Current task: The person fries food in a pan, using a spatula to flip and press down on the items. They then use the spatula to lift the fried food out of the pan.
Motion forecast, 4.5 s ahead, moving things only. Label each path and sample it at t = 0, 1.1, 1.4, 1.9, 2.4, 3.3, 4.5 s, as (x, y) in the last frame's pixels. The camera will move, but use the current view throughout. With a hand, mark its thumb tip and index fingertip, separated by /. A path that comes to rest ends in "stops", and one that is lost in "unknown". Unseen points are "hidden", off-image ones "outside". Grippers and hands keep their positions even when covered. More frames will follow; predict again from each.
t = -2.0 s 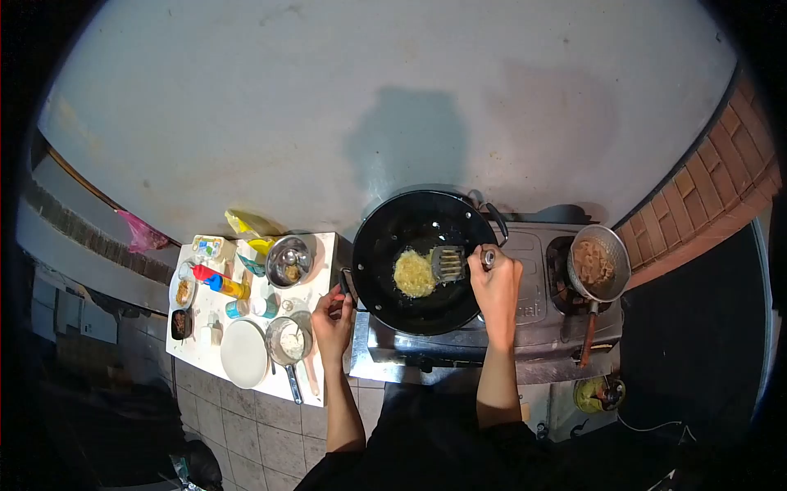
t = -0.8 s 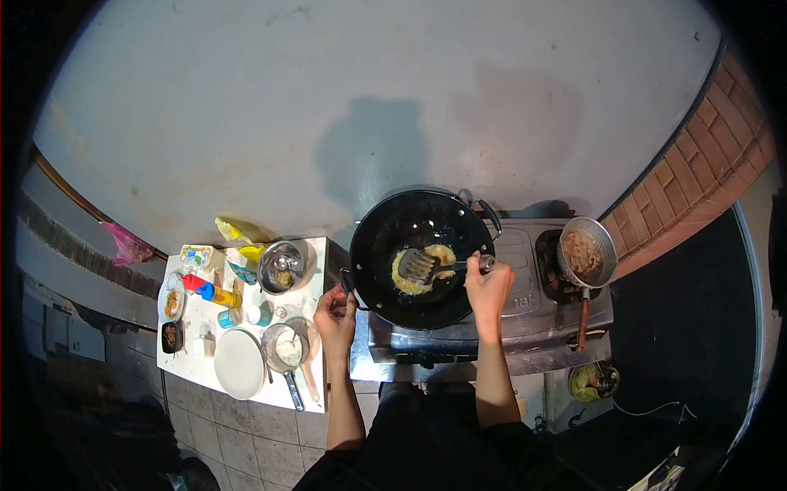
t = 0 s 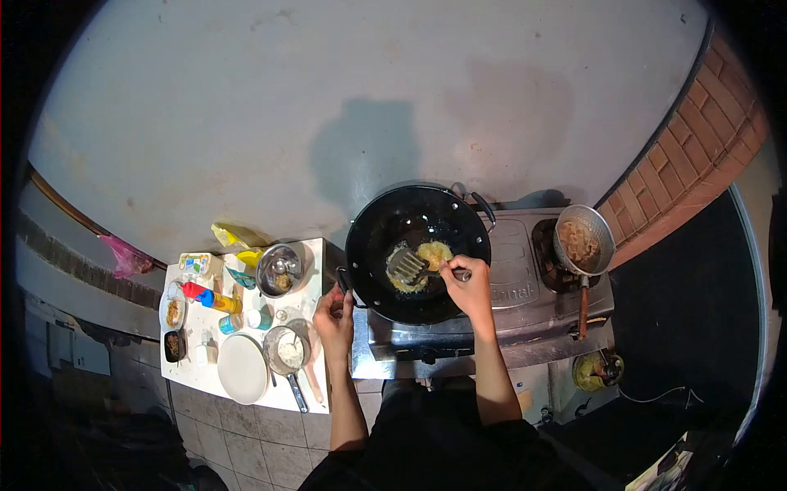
slotted metal spatula: (424, 271) (426, 269) (429, 268) (452, 257) (464, 260) (453, 258) (466, 250)
right hand: (441, 264)/(448, 272) (442, 261)/(450, 270) (449, 251)/(449, 264) (481, 240)/(477, 254) (475, 245)/(477, 258) (474, 236)/(473, 252) (486, 224)/(486, 244)

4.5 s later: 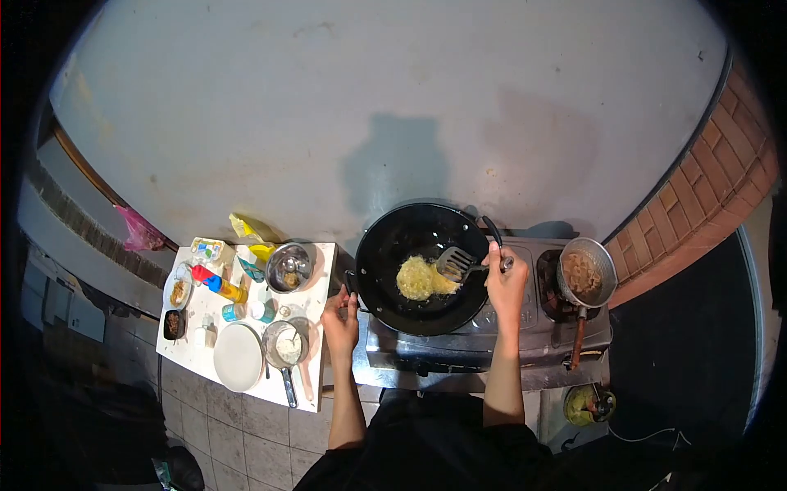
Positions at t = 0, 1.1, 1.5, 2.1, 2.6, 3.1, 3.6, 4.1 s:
slotted metal spatula: (470, 268) (421, 291) (423, 293) (423, 289) (421, 288) (421, 289) (422, 287) (438, 285)
larger round golden fritter: (416, 279) (390, 276) (393, 279) (397, 277) (402, 277) stops
right hand: (492, 245)/(490, 265) (433, 293)/(439, 303) (435, 295)/(435, 307) (441, 291)/(433, 304) (430, 296)/(431, 303) (428, 298)/(432, 298) (427, 295)/(432, 300) (459, 286)/(449, 294)

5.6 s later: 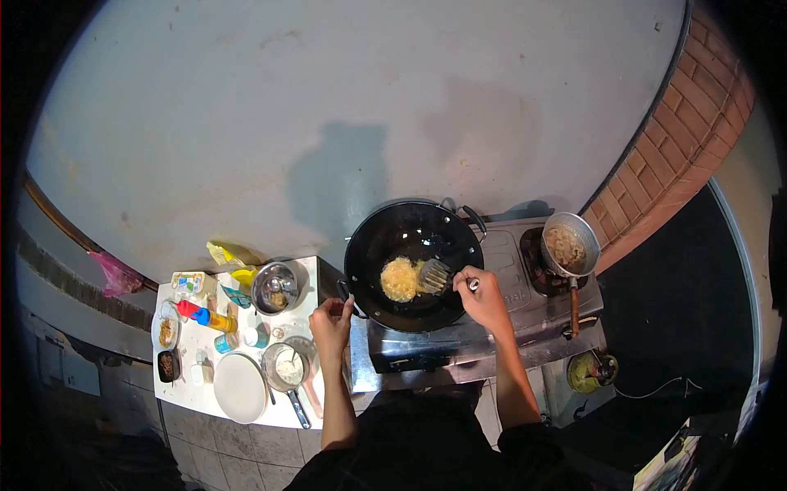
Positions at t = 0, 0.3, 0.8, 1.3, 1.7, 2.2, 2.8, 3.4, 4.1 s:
right hand: (460, 279)/(462, 286) (461, 278)/(464, 290) (454, 275)/(458, 287) (456, 276)/(459, 289) (462, 269)/(464, 284) (471, 263)/(469, 280) (461, 254)/(463, 269) (461, 254)/(461, 271) (457, 260)/(460, 277)

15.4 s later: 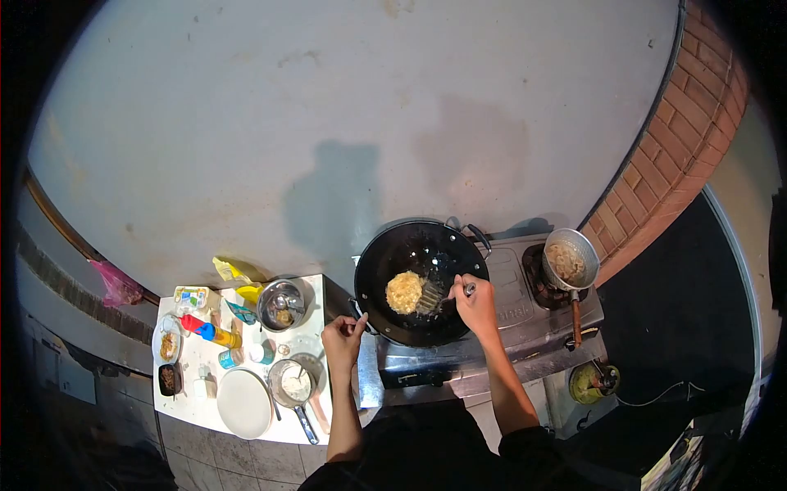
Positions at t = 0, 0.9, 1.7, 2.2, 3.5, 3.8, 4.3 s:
slotted metal spatula: (443, 298) (442, 297) (433, 296) (429, 299) (421, 281) (429, 285) (427, 291)
right hand: (457, 277)/(456, 293) (462, 280)/(460, 297) (456, 279)/(452, 296) (458, 280)/(451, 298) (439, 261)/(438, 278) (444, 265)/(443, 280) (446, 275)/(442, 292)

